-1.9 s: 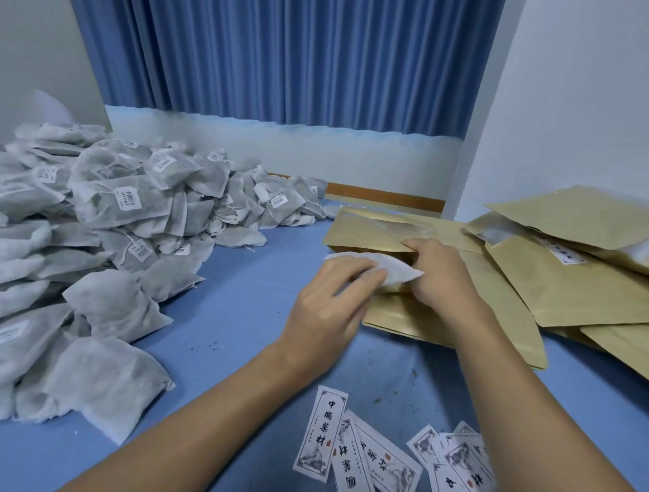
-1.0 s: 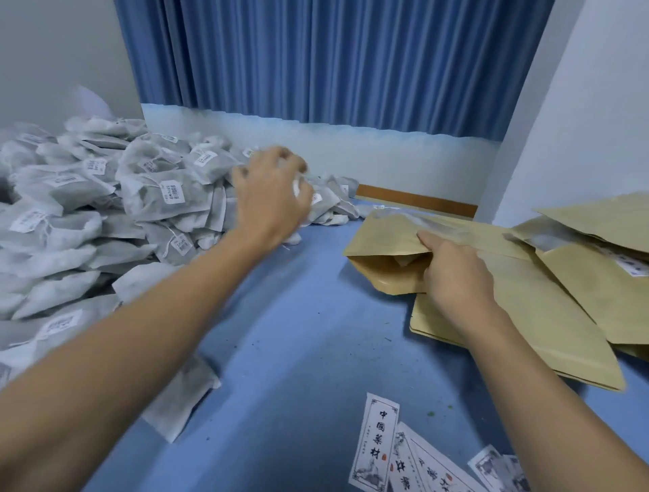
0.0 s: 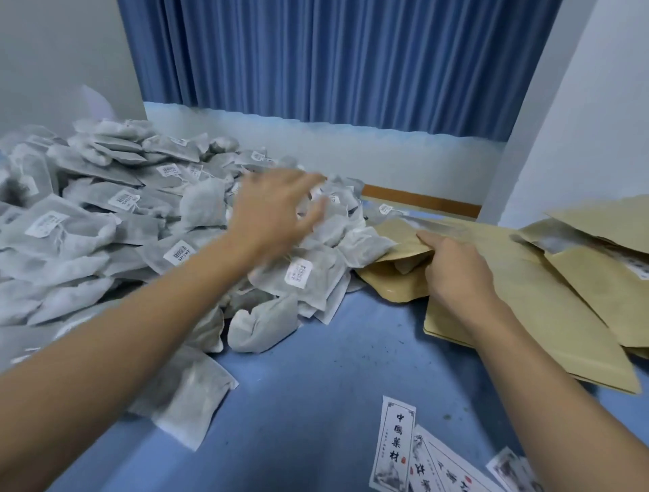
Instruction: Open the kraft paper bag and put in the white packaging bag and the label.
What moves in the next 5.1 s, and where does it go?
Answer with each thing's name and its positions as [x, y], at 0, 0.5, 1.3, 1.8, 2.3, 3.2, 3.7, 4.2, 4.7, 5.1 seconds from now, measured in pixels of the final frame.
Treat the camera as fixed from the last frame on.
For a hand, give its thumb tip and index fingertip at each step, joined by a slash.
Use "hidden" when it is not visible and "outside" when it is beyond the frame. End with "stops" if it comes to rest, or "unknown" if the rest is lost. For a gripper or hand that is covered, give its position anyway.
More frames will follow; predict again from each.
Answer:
kraft paper bag: [403, 252] [420, 251] [490, 269] [480, 262] [483, 266] [484, 263] [503, 250] [494, 258] [507, 261] [508, 297]
white sachet: [363, 246] [363, 246] [453, 252] hidden hidden hidden hidden hidden hidden hidden
white sachet: hidden hidden hidden [384, 311] [408, 315] hidden hidden hidden hidden hidden
white sachet: [299, 276] [307, 306] [594, 461] stops
bunch of white sachets: [299, 233] [274, 264] [295, 299] stops
left hand: [329, 201]/[320, 183] [295, 254]/[279, 246] [449, 270]/[441, 241] [507, 276]/[499, 249] [422, 341]/[407, 287] [527, 274]/[510, 247] [538, 300]/[547, 283] [534, 314]/[537, 312] [539, 300]/[552, 290] [531, 312]/[534, 320]
right hand: [444, 262]/[418, 226] [470, 262]/[437, 233] [545, 279]/[525, 241] [550, 296]/[512, 246] [561, 306]/[525, 251] [558, 300]/[514, 246] [592, 286]/[550, 231] [584, 292]/[537, 239] [604, 297]/[542, 253] outside

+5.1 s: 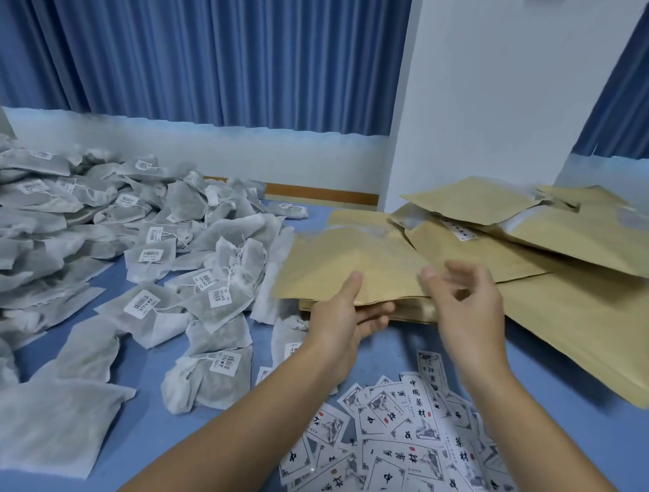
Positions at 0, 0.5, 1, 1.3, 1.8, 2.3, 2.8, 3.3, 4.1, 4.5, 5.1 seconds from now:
kraft paper bag: [350, 266] [359, 280] [376, 279] [388, 282] [403, 282] [394, 279] [385, 278] [374, 278] [484, 167] [582, 203] [582, 203]
kraft paper bag: [360, 221] [360, 221] [360, 221] [360, 221] [360, 221] [360, 221] [360, 221] [360, 221] [360, 221] [360, 221] [371, 263]
left hand: [364, 274]/[371, 281] [395, 311]/[390, 321] [384, 302]/[382, 308] [374, 304]/[372, 308] [378, 307]/[378, 312] [361, 302]/[355, 313] [356, 299]/[352, 312] [364, 300]/[357, 326] [439, 188]/[438, 189] [394, 323]/[381, 278] [358, 328]/[356, 292]
right hand: [428, 267]/[437, 262] [409, 306]/[406, 321] [411, 308]/[414, 312] [407, 309]/[404, 313] [389, 313]/[388, 317] [422, 303]/[431, 317] [427, 301]/[425, 308] [398, 309]/[395, 312] [493, 211]/[499, 195] [409, 269]/[397, 253] [366, 331]/[369, 280]

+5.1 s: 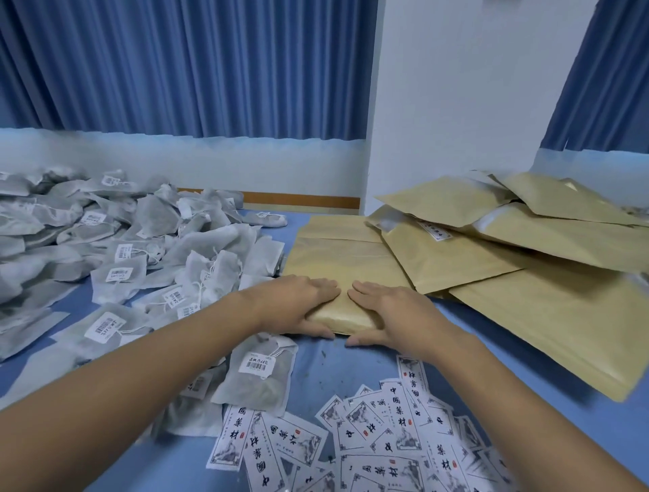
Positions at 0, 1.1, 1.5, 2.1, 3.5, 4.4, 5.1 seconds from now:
kraft paper bag: [343, 269] [317, 268] [320, 268] [325, 265] [322, 235] [328, 266] [320, 247]
printed paper label: hidden hidden hidden [371, 410] [371, 410] [392, 403] hidden
left hand: [336, 336]/[333, 299] [314, 295]/[328, 305] [332, 297]/[332, 315] [319, 309]/[329, 319] [358, 250]/[354, 227] [414, 425]/[381, 380] [350, 263]/[356, 248]
right hand: [343, 339]/[345, 286] [323, 321]/[317, 306] [329, 313]/[321, 305] [338, 307]/[345, 320] [384, 259]/[353, 210] [393, 271]/[360, 236] [378, 270]/[351, 238]

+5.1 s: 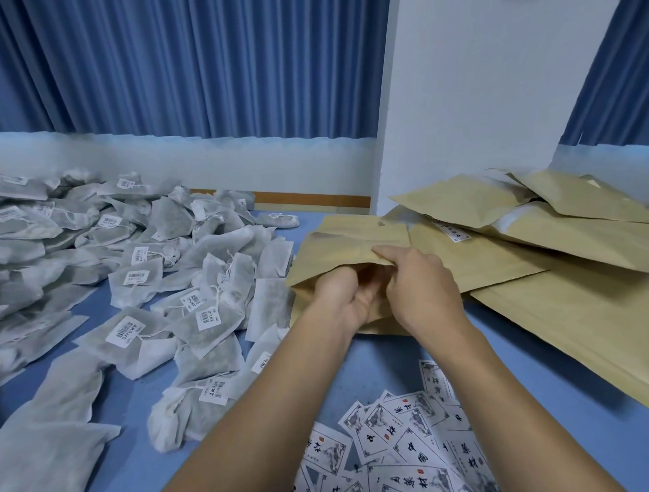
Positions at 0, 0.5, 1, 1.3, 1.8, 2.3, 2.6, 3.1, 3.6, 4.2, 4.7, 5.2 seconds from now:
kraft paper bag: [345, 252] [337, 263] [336, 262] [332, 263] [334, 259] [330, 256] [332, 258] [333, 256] [325, 255] [333, 256] stops
white sachet: [259, 360] [259, 360] [250, 372] [246, 379] [345, 302] hidden hidden hidden hidden hidden hidden hidden
white sachet: [270, 307] [270, 307] [270, 307] [270, 307] [270, 307] [270, 307] [270, 307] [259, 281] hidden hidden hidden hidden
white sachet: hidden hidden hidden hidden hidden hidden hidden hidden [261, 306] [261, 306] [256, 289] hidden
left hand: [370, 266]/[375, 251] [372, 273]/[360, 248] [328, 343]/[327, 334] [298, 381]/[303, 337] [334, 321]/[360, 296] [372, 275]/[370, 256] [312, 311]/[330, 304] [259, 298]/[262, 279] [347, 288]/[347, 270] [334, 320]/[340, 316] [259, 304]/[261, 299] [348, 313]/[351, 300]
right hand: [399, 272]/[370, 240] [399, 280]/[366, 250] [396, 273]/[366, 247] [396, 278]/[363, 246] [385, 272]/[363, 248] [379, 260]/[353, 232] [388, 265]/[363, 236] [387, 263]/[365, 240] [379, 263]/[351, 238] [390, 271]/[366, 242] [393, 273]/[369, 243] [393, 272]/[365, 248]

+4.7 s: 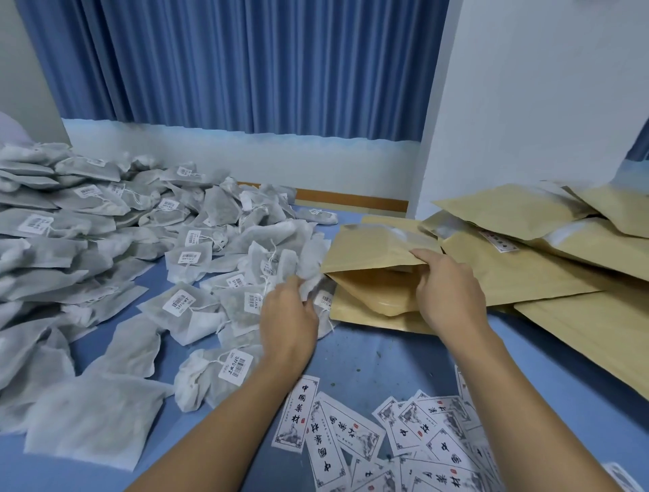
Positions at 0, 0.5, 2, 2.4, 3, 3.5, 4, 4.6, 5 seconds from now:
kraft paper bag: [378, 257] [377, 257] [379, 249] [367, 249] [372, 258] [377, 254] [374, 250] [370, 230] [374, 248]
white sachet: [322, 309] [322, 309] [390, 300] hidden hidden hidden hidden hidden hidden
white sachet: [272, 264] [272, 264] [272, 264] [272, 264] [272, 264] [289, 259] hidden hidden hidden
left hand: [301, 294]/[303, 289] [387, 312]/[390, 299] [391, 312]/[408, 310] [395, 268]/[389, 257] [348, 304]/[341, 319] [297, 282]/[312, 272] [395, 292]/[401, 276] [413, 248]/[414, 238] [420, 274]/[420, 245]
right hand: [437, 277]/[413, 245] [436, 276]/[408, 249] [436, 273]/[413, 246] [431, 272]/[403, 256] [437, 288]/[411, 260] [440, 282]/[417, 245] [435, 273]/[404, 246] [437, 257]/[419, 220] [441, 262]/[413, 224]

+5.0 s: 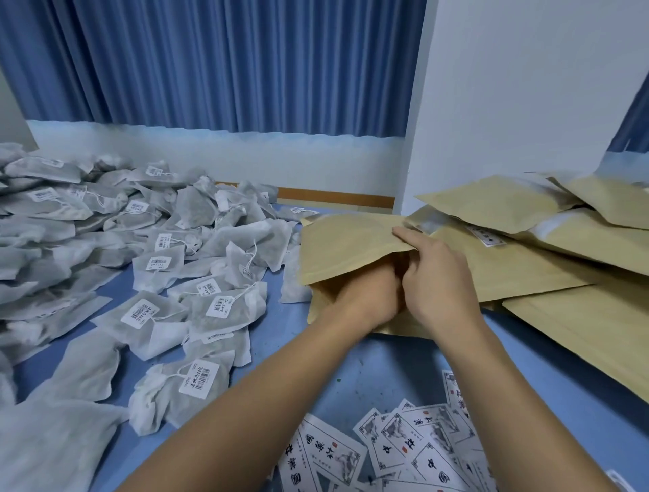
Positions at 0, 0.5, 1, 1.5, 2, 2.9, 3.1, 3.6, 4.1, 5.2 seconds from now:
kraft paper bag: [353, 246] [360, 257] [372, 282] [372, 289] [402, 289] [395, 295] [388, 293] [397, 270] [561, 184] [561, 184]
kraft paper bag: [403, 325] [403, 325] [403, 325] [403, 325] [403, 325] [403, 325] [403, 325] [403, 325] [403, 325] [372, 271]
left hand: [403, 273]/[403, 242] [360, 268]/[381, 285] [360, 304]/[365, 310] [400, 331]/[393, 343] [351, 308]/[352, 318] [375, 329]/[374, 346] [325, 309]/[349, 337] [350, 295]/[352, 278] [490, 273]/[458, 258] [359, 314]/[352, 321]
right hand: [424, 260]/[393, 220] [432, 261]/[388, 233] [438, 319]/[431, 320] [430, 332]/[424, 336] [454, 325]/[460, 336] [402, 332]/[392, 350] [447, 327]/[421, 332] [435, 312]/[436, 284] [493, 220]/[491, 214] [383, 314]/[393, 324]

